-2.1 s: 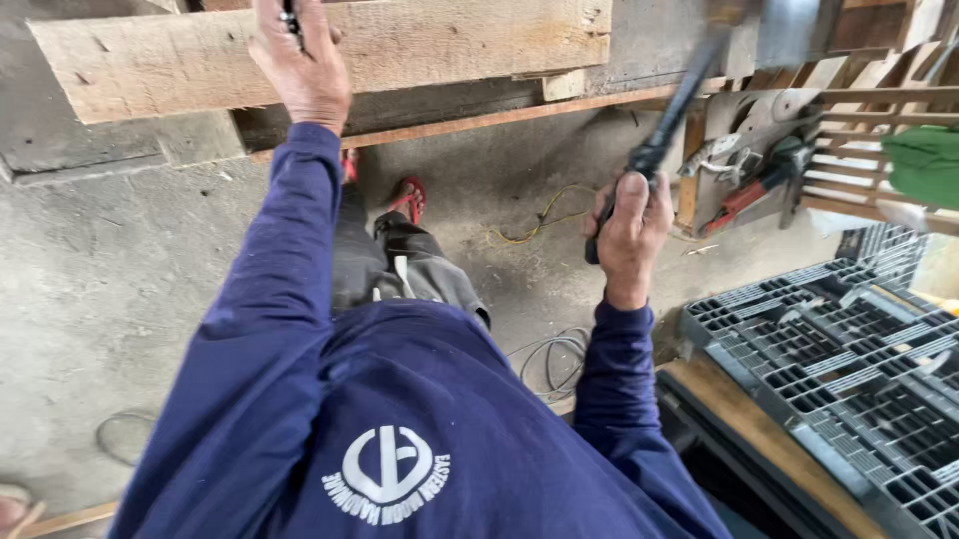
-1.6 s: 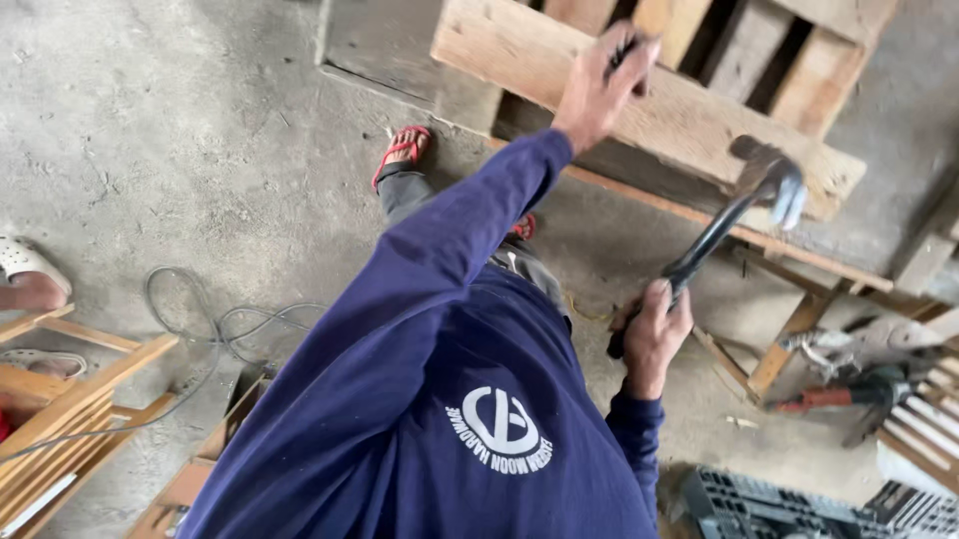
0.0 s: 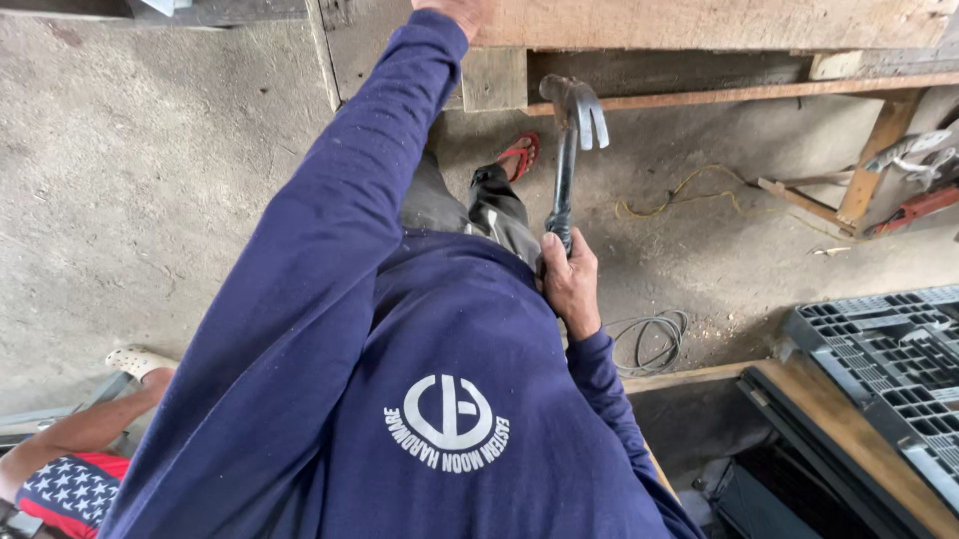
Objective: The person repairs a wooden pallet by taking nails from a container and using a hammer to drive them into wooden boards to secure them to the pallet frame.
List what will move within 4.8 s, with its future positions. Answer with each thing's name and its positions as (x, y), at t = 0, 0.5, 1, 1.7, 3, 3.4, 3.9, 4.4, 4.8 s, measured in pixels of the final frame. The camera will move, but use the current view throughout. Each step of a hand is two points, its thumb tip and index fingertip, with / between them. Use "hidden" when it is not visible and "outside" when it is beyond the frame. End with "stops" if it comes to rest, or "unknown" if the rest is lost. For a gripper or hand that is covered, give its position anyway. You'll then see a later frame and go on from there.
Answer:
claw hammer with black grip: (566, 168) (547, 176) (581, 123) (553, 108) (594, 77) (568, 98) (641, 103) (754, 181) (598, 64)
right hand: (548, 231)/(546, 243) (541, 235)/(541, 246) (551, 204)/(546, 211) (531, 176)/(529, 180) (566, 183)/(562, 187) (555, 174)/(557, 185) (617, 203)/(609, 204) (763, 211)/(720, 161) (586, 173)/(584, 182)

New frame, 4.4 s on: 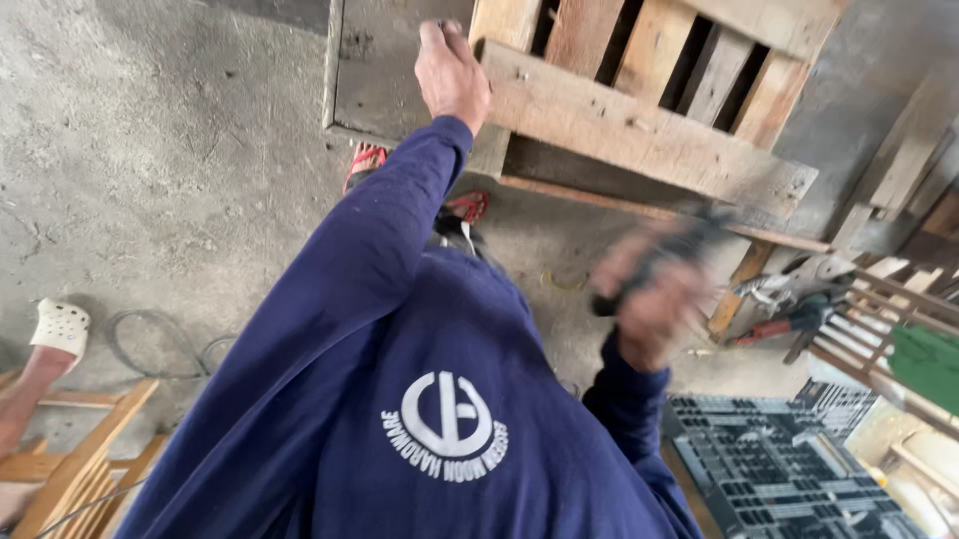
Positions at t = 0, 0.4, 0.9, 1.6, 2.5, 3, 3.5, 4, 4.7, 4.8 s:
claw hammer with black grip: (682, 247) (582, 144) (563, 152) (520, 168) (525, 189) (516, 164) (514, 157) (542, 160) (687, 241) (685, 243)
handful of dark nails: (461, 45) (461, 43) (461, 40) (458, 73) hidden hidden hidden outside (638, 196) (640, 198)
left hand: (453, 15)/(451, 32) (455, 9)/(453, 18) (465, 22)/(466, 18) (489, 72)/(490, 54) outside outside outside outside (663, 161)/(656, 176) (670, 162)/(660, 175)
right hand: (685, 268)/(661, 228) (556, 222)/(551, 230) (534, 220)/(530, 231) (481, 221)/(479, 228) (493, 232)/(501, 232) (488, 220)/(492, 229) (495, 198)/(488, 215) (507, 222)/(501, 228) (636, 291)/(628, 295) (634, 290)/(627, 294)

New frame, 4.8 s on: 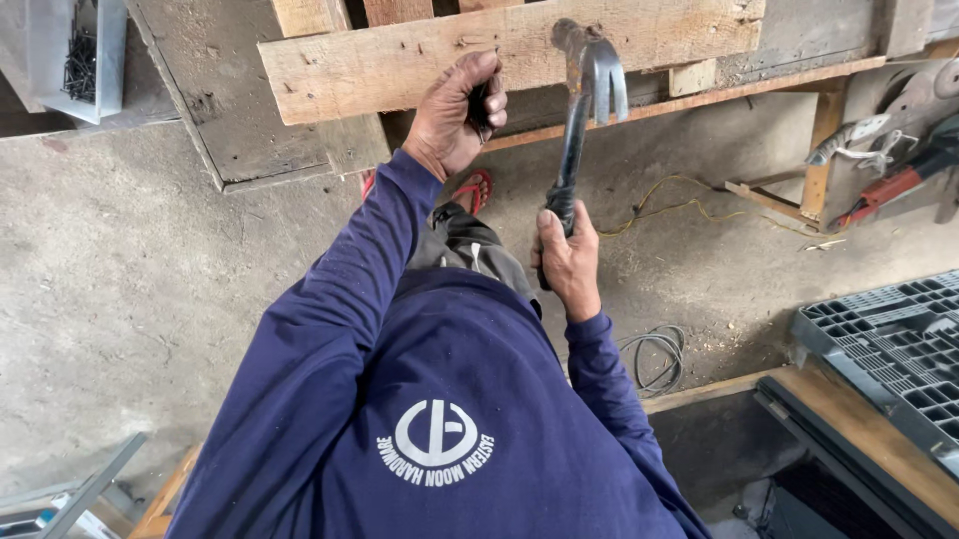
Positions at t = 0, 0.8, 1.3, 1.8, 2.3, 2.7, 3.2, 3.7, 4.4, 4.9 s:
claw hammer with black grip: (575, 132) (552, 133) (682, 267) (736, 333) (739, 354) (571, 133) (567, 140) (567, 134) (549, 143) (580, 137)
handful of dark nails: (479, 109) (466, 29) outside outside outside (430, 6) (446, 36) (465, 59) (478, 47) (482, 53)
left hand: (483, 54)/(487, 73) (494, 32)/(492, 19) outside outside outside outside (442, 1)/outside (469, 25)/(471, 28) (512, 58)/(504, 45) (502, 52)/(501, 36)
right hand: (543, 208)/(544, 216) (499, 196)/(501, 200) (542, 269)/(556, 206) (578, 256)/(577, 211) (615, 301)/(600, 234) (500, 205)/(505, 206) (522, 206)/(520, 210) (534, 204)/(532, 215) (528, 209)/(527, 219) (556, 228)/(552, 229)

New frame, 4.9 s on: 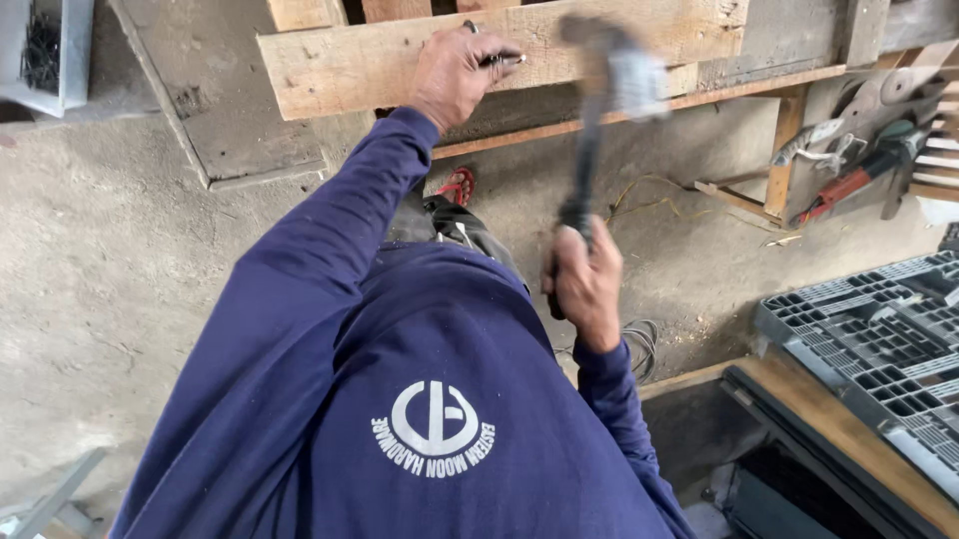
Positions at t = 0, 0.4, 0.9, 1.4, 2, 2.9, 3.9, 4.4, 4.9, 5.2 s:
claw hammer with black grip: (589, 142) (556, 165) (577, 162) (574, 143) (660, 58) outside (511, 8) stops
handful of dark nails: (491, 60) (423, 5) (422, 17) outside outside (447, 15) outside outside hidden hidden
left hand: (511, 59)/(510, 43) outside/(444, 11) outside/(443, 10) outside outside (471, 3)/(453, 19) outside outside outside outside
right hand: (570, 231)/(564, 232) (544, 229)/(543, 237) (565, 219)/(556, 216) (548, 214)/(547, 223) (641, 132)/(660, 122) (628, 1)/outside outside outside outside outside

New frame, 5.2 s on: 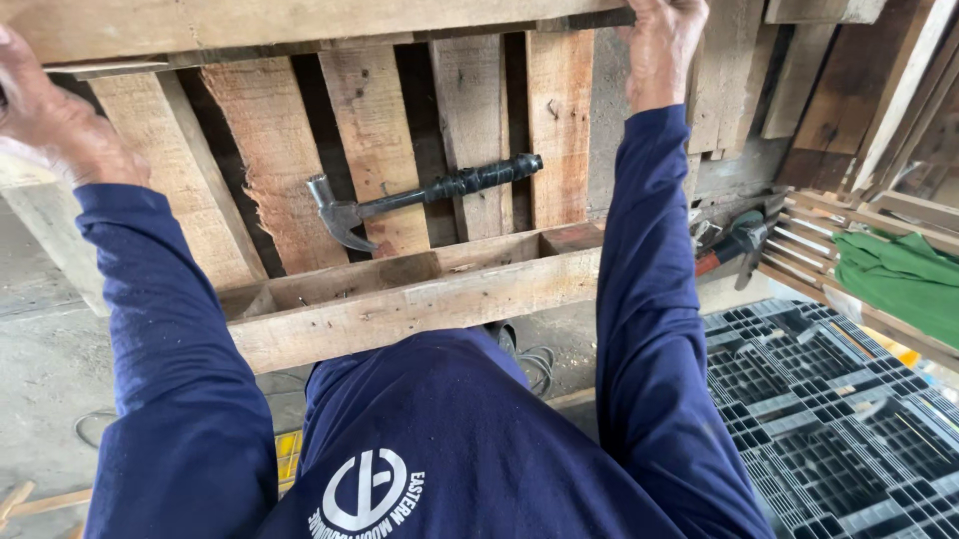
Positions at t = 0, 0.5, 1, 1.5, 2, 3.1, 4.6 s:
claw hammer with black grip: (420, 196) (420, 196) (420, 196) (420, 196) (420, 196) (420, 196) (643, 152)
long pale wooden board: (322, 18) (441, 1) outside outside outside outside outside
left hand: (20, 50)/(2, 34) (183, 36)/(137, 25) (469, 52)/outside (466, 40)/outside (461, 43)/outside (489, 11)/(490, 21) outside
right hand: outside outside (636, 7)/outside (629, 15)/outside (642, 13)/outside (647, 11)/outside (634, 228)/(634, 224)

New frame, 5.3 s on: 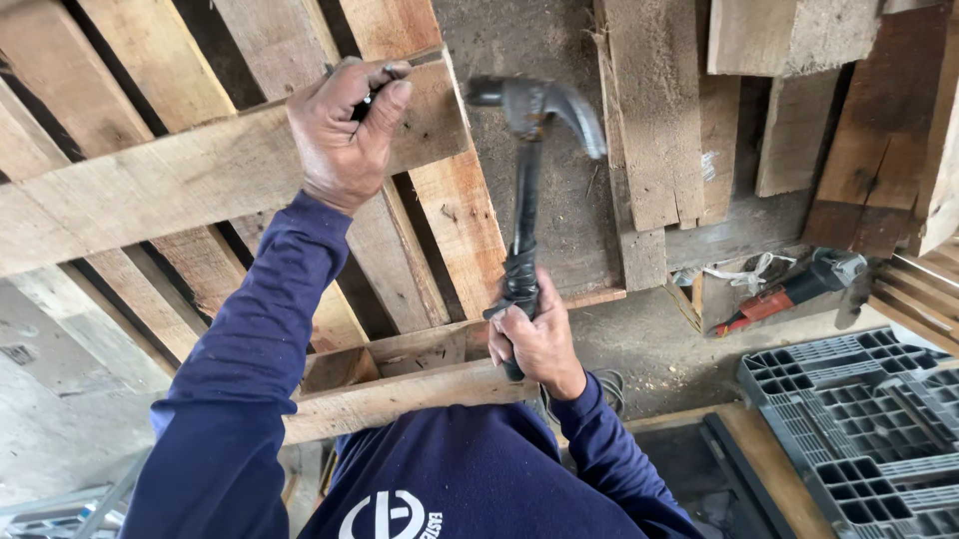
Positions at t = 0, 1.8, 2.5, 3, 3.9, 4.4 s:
claw hammer with black grip: (526, 210) outside (429, 492) (377, 438) (420, 269) (436, 275)
handful of dark nails: (364, 105) (339, 88) (316, 86) (298, 84) (336, 188) (380, 118)
long pale wooden board: (210, 172) (235, 171) (208, 173) (198, 181) (187, 189) (187, 189)
left hand: (405, 91)/(399, 84) (342, 71)/(363, 81) (312, 65)/(330, 76) (298, 74)/(310, 56) (334, 147)/(337, 161) (412, 111)/(411, 96)
right hand: (500, 309)/(505, 287) (599, 484)/(572, 394) (525, 365)/(526, 325) (478, 339)/(482, 308) (481, 295)/(491, 291) (483, 293)/(493, 291)

